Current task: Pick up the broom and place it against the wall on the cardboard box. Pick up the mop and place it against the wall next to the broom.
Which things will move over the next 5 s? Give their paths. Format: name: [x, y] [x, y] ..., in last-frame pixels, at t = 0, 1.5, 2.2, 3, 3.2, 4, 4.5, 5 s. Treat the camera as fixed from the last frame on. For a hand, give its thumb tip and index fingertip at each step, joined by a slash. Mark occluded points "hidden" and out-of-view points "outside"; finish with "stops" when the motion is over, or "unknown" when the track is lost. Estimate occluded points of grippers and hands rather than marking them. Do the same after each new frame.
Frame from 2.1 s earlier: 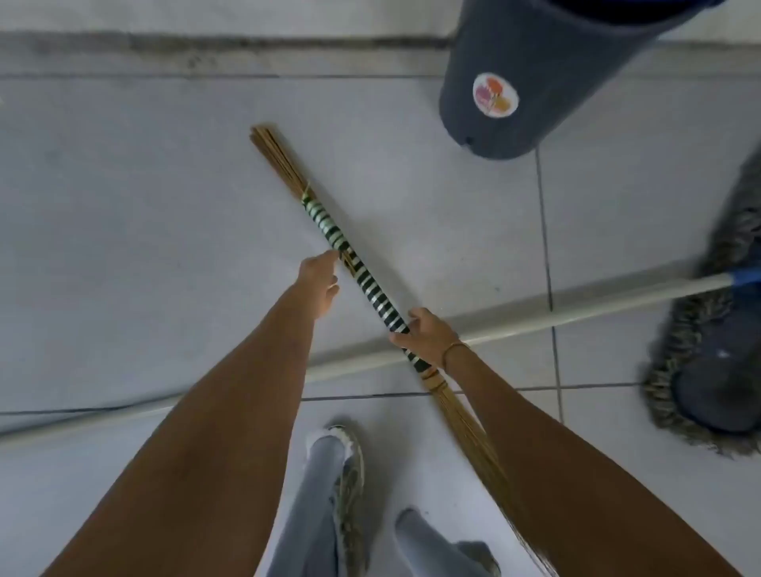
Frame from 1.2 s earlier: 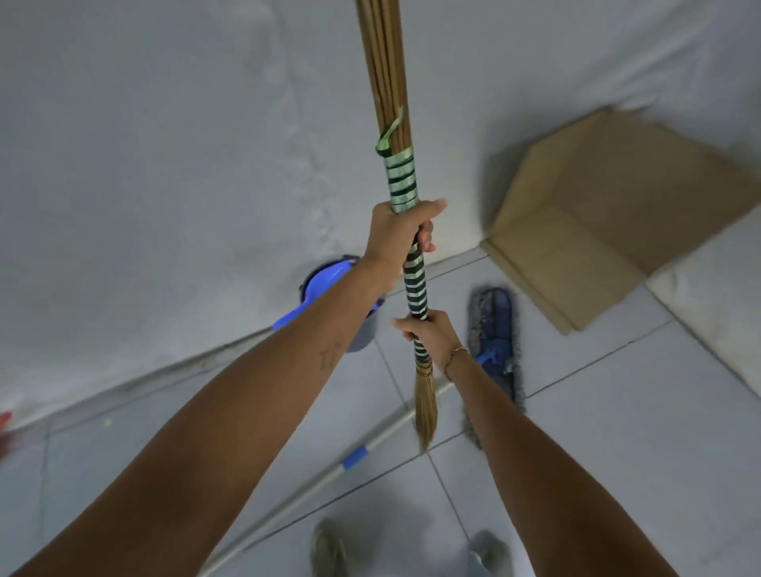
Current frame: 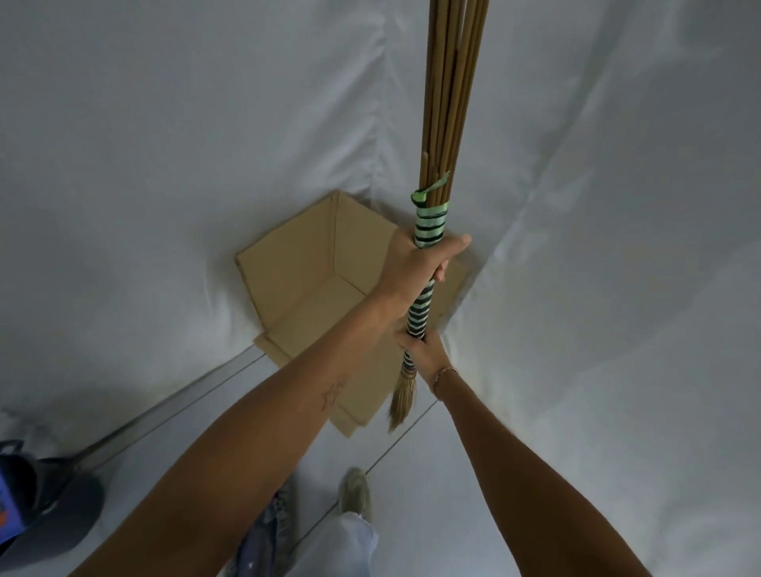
straw broom with green striped handle: [419, 316] [340, 237] stops
left hand: [463, 243]/[441, 263] [342, 169]/[337, 172] [334, 180]/[324, 176] [304, 254]/[287, 256] [249, 340]/[227, 346] outside outside outside
right hand: [392, 334]/[399, 347] [334, 224]/[339, 230] [344, 208]/[343, 214] [326, 247]/[328, 256] [290, 311]/[293, 316] outside outside outside

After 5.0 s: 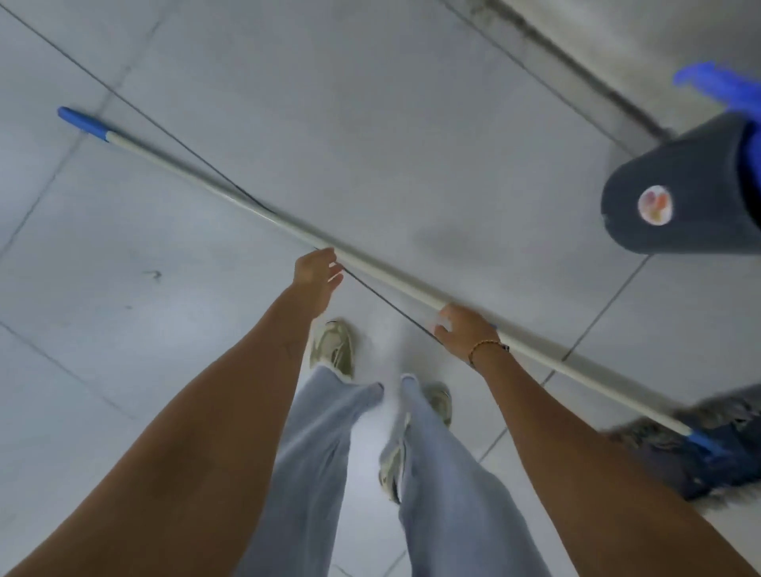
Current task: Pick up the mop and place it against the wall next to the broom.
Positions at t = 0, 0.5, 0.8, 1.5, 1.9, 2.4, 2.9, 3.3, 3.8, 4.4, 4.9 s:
blue flat mop with white pole: [464, 318] [491, 324] [555, 342] hidden hidden hidden hidden hidden hidden hidden hidden
left hand: [336, 254]/[342, 253] [338, 230]/[337, 236] [338, 153]/[336, 184] unknown
right hand: [438, 326]/[442, 313] [408, 297]/[417, 294] [448, 297]/[457, 291] unknown

